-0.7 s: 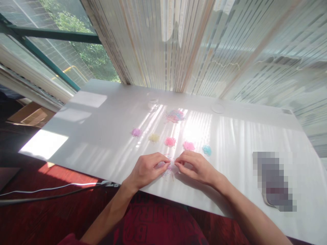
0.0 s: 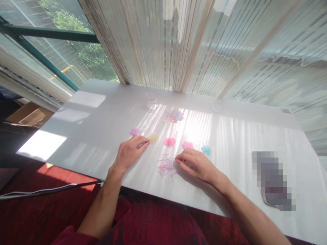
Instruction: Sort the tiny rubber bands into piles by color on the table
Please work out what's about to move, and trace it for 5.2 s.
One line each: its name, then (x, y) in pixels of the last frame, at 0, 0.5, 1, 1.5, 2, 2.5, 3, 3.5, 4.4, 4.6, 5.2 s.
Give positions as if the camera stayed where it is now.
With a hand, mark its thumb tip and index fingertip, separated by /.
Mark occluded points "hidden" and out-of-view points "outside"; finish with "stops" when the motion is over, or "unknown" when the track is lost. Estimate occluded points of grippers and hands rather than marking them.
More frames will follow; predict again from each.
tiny yellow rubber band: hidden hidden hidden hidden (172, 170) (172, 168) (168, 163) (168, 164) (169, 162) stops
left hand: (147, 143)/(149, 143) (149, 145)/(150, 146) (169, 174)/(171, 173) (168, 174)/(170, 176) (169, 172)/(169, 172) (171, 170)/(171, 170) (163, 165)/(166, 165) (163, 165)/(166, 165) (164, 164)/(167, 164) stops
right hand: (179, 161)/(177, 164) (179, 164)/(178, 168) (179, 174)/(177, 175) (177, 172)/(177, 175) (174, 172)/(174, 173) (176, 170)/(176, 172) (173, 163)/(172, 164) (170, 163)/(169, 166) (174, 164)/(172, 166) (173, 164)/(172, 166) (171, 167)/(169, 163)

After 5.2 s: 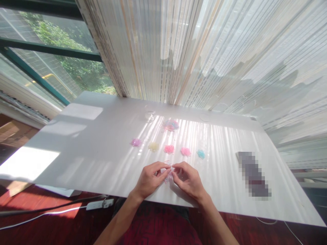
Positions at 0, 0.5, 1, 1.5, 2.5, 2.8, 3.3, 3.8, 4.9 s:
tiny yellow rubber band: (171, 167) (171, 167) (169, 165) (150, 150) (152, 149) (151, 148) hidden hidden hidden
left hand: (169, 170)/(170, 169) (168, 170)/(170, 168) (164, 167)/(166, 167) (147, 152)/(149, 151) (150, 150)/(151, 151) (149, 149)/(149, 149) (161, 168)/(164, 167) (167, 171)/(170, 171) (170, 171)/(173, 171)
right hand: (174, 172)/(172, 168) (174, 170)/(173, 171) (175, 170)/(172, 171) (175, 169)/(173, 172) (175, 168)/(172, 171) (175, 169)/(172, 172) (178, 166)/(174, 167) (180, 167)/(175, 166) (176, 169)/(174, 172)

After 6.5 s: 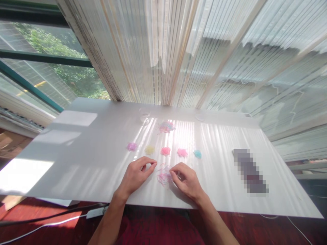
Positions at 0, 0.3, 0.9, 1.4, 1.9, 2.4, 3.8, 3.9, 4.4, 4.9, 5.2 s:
tiny yellow rubber band: (157, 163) (147, 153) (146, 150) (145, 148) hidden hidden hidden hidden hidden hidden hidden
left hand: (154, 164)/(156, 166) (145, 154)/(147, 155) (143, 152)/(144, 153) (141, 153)/(143, 149) (141, 156)/(144, 149) (156, 175)/(160, 170) (160, 171)/(163, 170) stops
right hand: (172, 172)/(171, 176) (173, 171)/(171, 176) (172, 171)/(171, 176) (173, 170)/(171, 174) (175, 167)/(173, 169) (177, 164)/(175, 166) (167, 173)/(165, 173) stops

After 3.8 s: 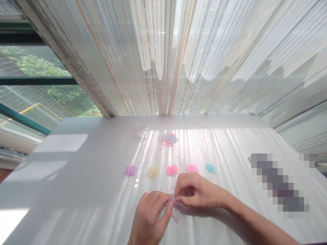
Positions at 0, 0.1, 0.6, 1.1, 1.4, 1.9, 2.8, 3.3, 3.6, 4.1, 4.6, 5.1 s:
tiny blue rubber band: hidden hidden hidden hidden hidden hidden hidden (173, 194) (173, 195) (173, 194) (182, 181) (214, 158)
right hand: (178, 203)/(175, 203) (179, 204)/(176, 203) (178, 203)/(173, 202) (176, 204)/(173, 202) (176, 204)/(173, 204) (176, 202)/(174, 201) (177, 202)/(173, 198) (176, 201)/(174, 198) (176, 198)/(174, 198) (177, 198)/(176, 199) (183, 187)/(182, 189) (216, 160)/(216, 161)

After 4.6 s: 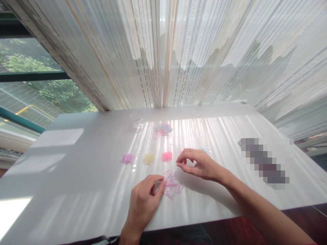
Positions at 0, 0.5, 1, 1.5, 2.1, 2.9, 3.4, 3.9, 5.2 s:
tiny blue rubber band: (176, 164) (207, 143) (204, 149) hidden hidden hidden hidden hidden hidden
left hand: (163, 181)/(164, 181) (162, 182)/(164, 179) (163, 181)/(164, 178) (162, 185)/(169, 183) (169, 189)/(172, 185) (174, 189)/(177, 188) (173, 186)/(176, 185) (171, 185)/(174, 185) (169, 184)/(171, 186)
right hand: (176, 168)/(176, 171) (208, 144)/(209, 146) (205, 148)/(206, 150) (198, 154)/(196, 156) (189, 189)/(188, 190) (187, 184)/(185, 186) (183, 182)/(181, 184) (180, 183)/(177, 182) (180, 180)/(178, 182)

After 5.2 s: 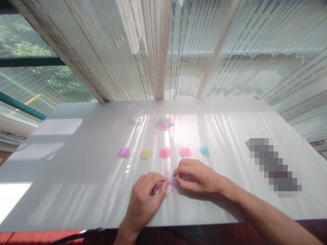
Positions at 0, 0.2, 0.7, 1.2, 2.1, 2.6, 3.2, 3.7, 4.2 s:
tiny purple rubber band: (170, 180) (169, 179) (169, 180) (162, 178) (126, 155) (129, 155) (130, 151) hidden hidden
left hand: (164, 182)/(166, 184) (163, 182)/(166, 183) (163, 182)/(166, 183) (158, 180)/(161, 181) (122, 158)/(124, 156) (127, 160)/(128, 155) (126, 155)/(129, 150) (142, 175)/(147, 173) (170, 188)/(168, 192)
right hand: (177, 179)/(174, 181) (177, 179)/(174, 181) (177, 180)/(175, 182) (177, 177)/(175, 179) (178, 176)/(176, 180) (179, 176)/(176, 180) (179, 176)/(178, 180) (180, 177)/(178, 181) (178, 185)/(179, 187)

